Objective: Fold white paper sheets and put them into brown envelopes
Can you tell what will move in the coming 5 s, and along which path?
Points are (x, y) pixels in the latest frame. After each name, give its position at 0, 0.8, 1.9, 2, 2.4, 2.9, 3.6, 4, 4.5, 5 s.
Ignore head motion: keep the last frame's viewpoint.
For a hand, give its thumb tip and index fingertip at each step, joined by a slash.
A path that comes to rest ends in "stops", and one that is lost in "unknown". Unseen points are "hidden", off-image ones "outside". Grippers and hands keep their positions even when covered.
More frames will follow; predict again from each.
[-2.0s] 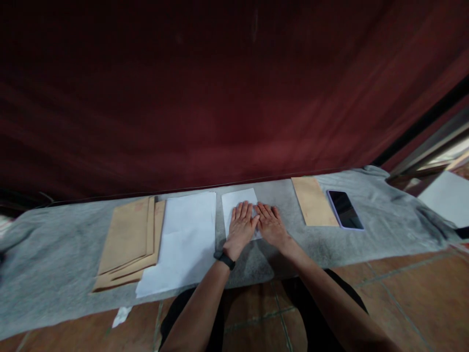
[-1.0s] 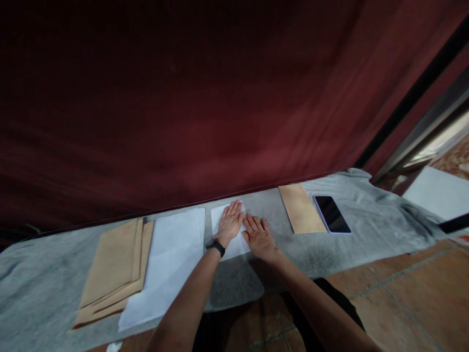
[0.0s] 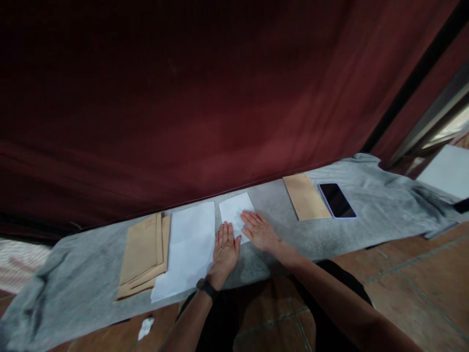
folded white paper sheet: (238, 216) (239, 215) (240, 217) (241, 217) (239, 216) (244, 222) (240, 219) (244, 220) (244, 227) (246, 222)
left hand: (237, 239)/(230, 225) (249, 225)/(245, 212) (238, 246)/(244, 230) (238, 245)/(244, 229) (235, 242)/(240, 229) (236, 243)/(237, 243) (229, 228)/(228, 227) (229, 222)/(228, 220) (232, 226)/(223, 215) (229, 220)/(212, 205)
right hand: (244, 231)/(241, 218) (254, 230)/(253, 217) (267, 227)/(254, 220) (268, 229)/(254, 221) (262, 231)/(251, 229) (265, 233)/(269, 241) (259, 222)/(260, 226) (267, 215)/(256, 212) (266, 223)/(253, 213) (273, 226)/(261, 223)

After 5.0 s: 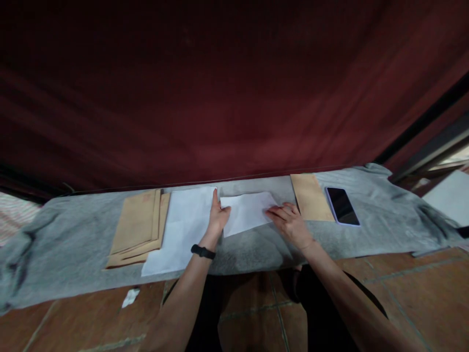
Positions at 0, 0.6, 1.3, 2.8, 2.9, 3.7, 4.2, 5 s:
left hand: (231, 207)/(215, 189) (242, 214)/(241, 200) (249, 229)/(242, 213) (249, 221)/(250, 207) (248, 221)/(250, 206) (247, 213)/(245, 200) (243, 213)/(240, 200) (248, 223)/(246, 208)
right hand: (276, 220)/(263, 215) (271, 222)/(263, 215) (267, 227)/(268, 211) (253, 220)/(251, 209) (249, 220)/(248, 209) (257, 210)/(257, 200) (250, 211)/(252, 200) (257, 219)/(258, 204)

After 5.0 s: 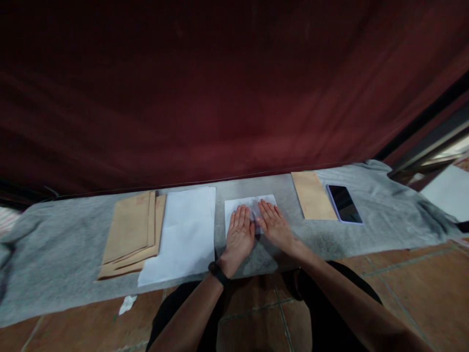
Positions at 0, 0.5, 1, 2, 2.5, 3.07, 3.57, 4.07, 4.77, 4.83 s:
folded white paper sheet: (252, 214) (252, 216) (253, 215) (252, 216) (252, 215) (252, 215) (253, 215) (255, 211) (247, 207) (246, 205)
left hand: (250, 225)/(247, 209) (247, 227)/(243, 212) (238, 227)/(231, 212) (244, 233)/(236, 216) (251, 224)/(248, 209) (245, 219)/(240, 206) (244, 219)/(236, 206) (244, 218)/(237, 204) (248, 217)/(255, 211) (248, 217)/(255, 211)
right hand: (260, 220)/(259, 204) (264, 225)/(263, 209) (277, 219)/(278, 204) (271, 230)/(269, 213) (260, 221)/(257, 206) (262, 216)/(264, 202) (277, 211)/(279, 205) (276, 206)/(277, 211) (257, 238)/(247, 231) (256, 240)/(246, 230)

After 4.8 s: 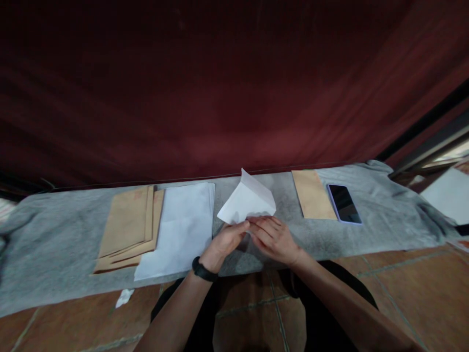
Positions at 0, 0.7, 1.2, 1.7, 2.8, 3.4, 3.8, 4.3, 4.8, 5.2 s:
folded white paper sheet: (245, 202) (257, 215) (257, 216) (256, 218) (254, 216) stops
left hand: (247, 214)/(254, 208) (244, 215)/(248, 209) (237, 215)/(231, 196) (236, 216)/(230, 196) (258, 228)/(252, 209) (259, 230)/(253, 211) (258, 230)/(255, 212) (253, 227)/(247, 210) (242, 221)/(235, 206) (260, 229)/(256, 212)
right hand: (254, 238)/(245, 228) (277, 205)/(275, 202) (279, 210)/(277, 203) (278, 210)/(277, 199) (259, 226)/(253, 212) (277, 218)/(277, 205) (259, 223)/(255, 210) (266, 220)/(264, 207) (275, 218)/(274, 204) (266, 223)/(263, 209)

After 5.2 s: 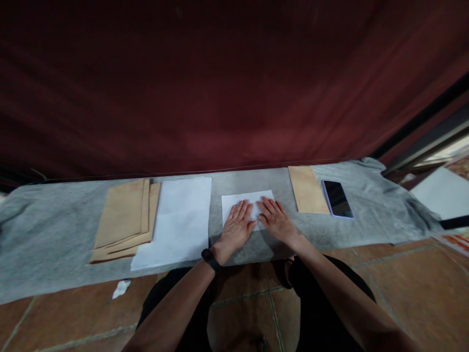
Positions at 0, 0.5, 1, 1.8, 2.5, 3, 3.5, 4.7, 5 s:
folded white paper sheet: (249, 209) (250, 211) (251, 210) (240, 215) (241, 212) (243, 210) (243, 207) (243, 201) (243, 200)
left hand: (255, 223)/(252, 206) (253, 226)/(249, 207) (253, 225)/(248, 207) (224, 197)/(225, 189) (241, 243)/(249, 234) (231, 234)/(239, 231) (229, 213)/(226, 221) (230, 198)/(226, 192) (229, 198)/(226, 191)
right hand: (261, 217)/(259, 203) (276, 209)/(276, 200) (273, 209)/(274, 212) (254, 235)/(247, 235) (258, 236)/(250, 235) (264, 231)/(255, 231) (261, 212)/(262, 219) (258, 196)/(263, 198) (259, 194)/(264, 194)

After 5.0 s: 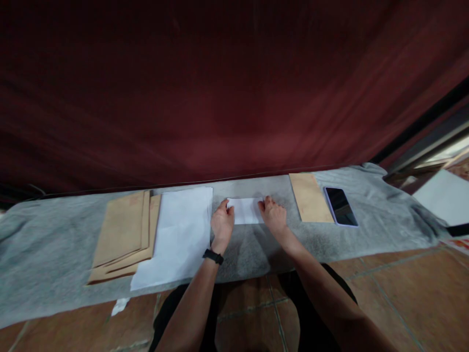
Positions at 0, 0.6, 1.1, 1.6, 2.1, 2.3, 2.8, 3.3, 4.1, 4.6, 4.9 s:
left hand: (231, 208)/(228, 201) (231, 209)/(229, 203) (231, 209)/(230, 204) (251, 215)/(245, 203) (247, 216)/(242, 202) (250, 216)/(241, 203) (245, 217)/(242, 203) (245, 216)/(239, 204) (252, 216)/(247, 202) (242, 215)/(240, 202) (235, 212)/(228, 200)
right hand: (261, 203)/(266, 203) (243, 221)/(241, 208) (246, 218)/(245, 206) (250, 220)/(245, 206) (257, 212)/(256, 200) (260, 210)/(260, 198) (249, 223)/(247, 211) (256, 215)/(256, 203) (265, 209)/(264, 199) (248, 217)/(247, 204) (252, 214)/(253, 201)

